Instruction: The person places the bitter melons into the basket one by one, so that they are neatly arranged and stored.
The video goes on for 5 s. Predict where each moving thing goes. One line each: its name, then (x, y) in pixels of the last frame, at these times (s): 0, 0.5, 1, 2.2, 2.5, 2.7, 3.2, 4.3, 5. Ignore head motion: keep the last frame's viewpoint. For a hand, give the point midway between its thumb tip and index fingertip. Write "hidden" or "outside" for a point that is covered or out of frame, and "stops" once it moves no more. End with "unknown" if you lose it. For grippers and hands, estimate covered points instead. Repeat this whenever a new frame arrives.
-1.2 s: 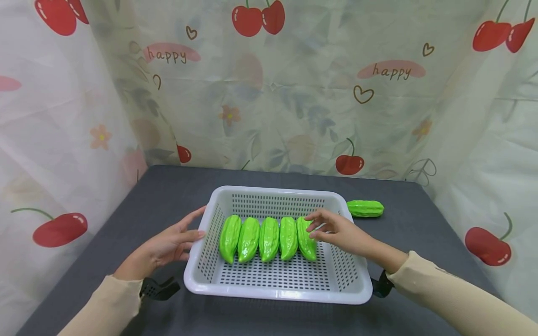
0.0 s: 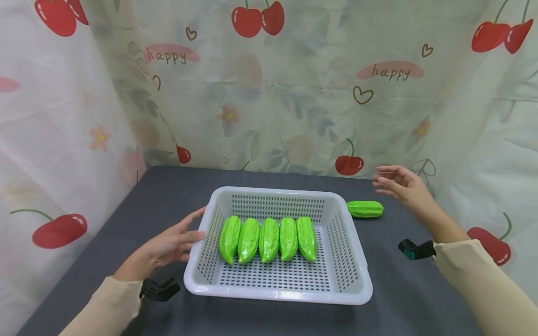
green bitter melon: (365, 209) (365, 209) (365, 209) (364, 209) (364, 209) (366, 209) (372, 208) (372, 183) (347, 199)
right hand: (372, 176) (382, 183) (381, 196) (370, 202) (371, 202) (371, 200) (378, 198) (382, 175) (353, 187)

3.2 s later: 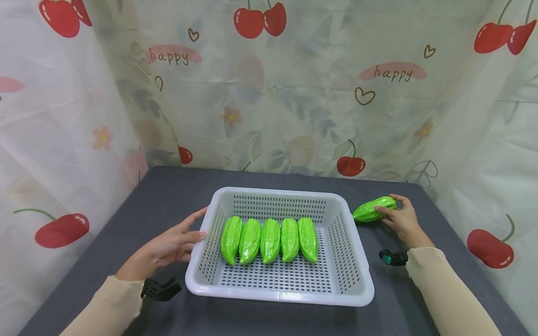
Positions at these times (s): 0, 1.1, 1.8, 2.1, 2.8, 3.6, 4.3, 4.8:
green bitter melon: (374, 209) (374, 184) (349, 200) (341, 211) (331, 229) (328, 235) stops
right hand: (379, 199) (384, 176) (355, 188) (345, 197) (331, 213) (326, 220) stops

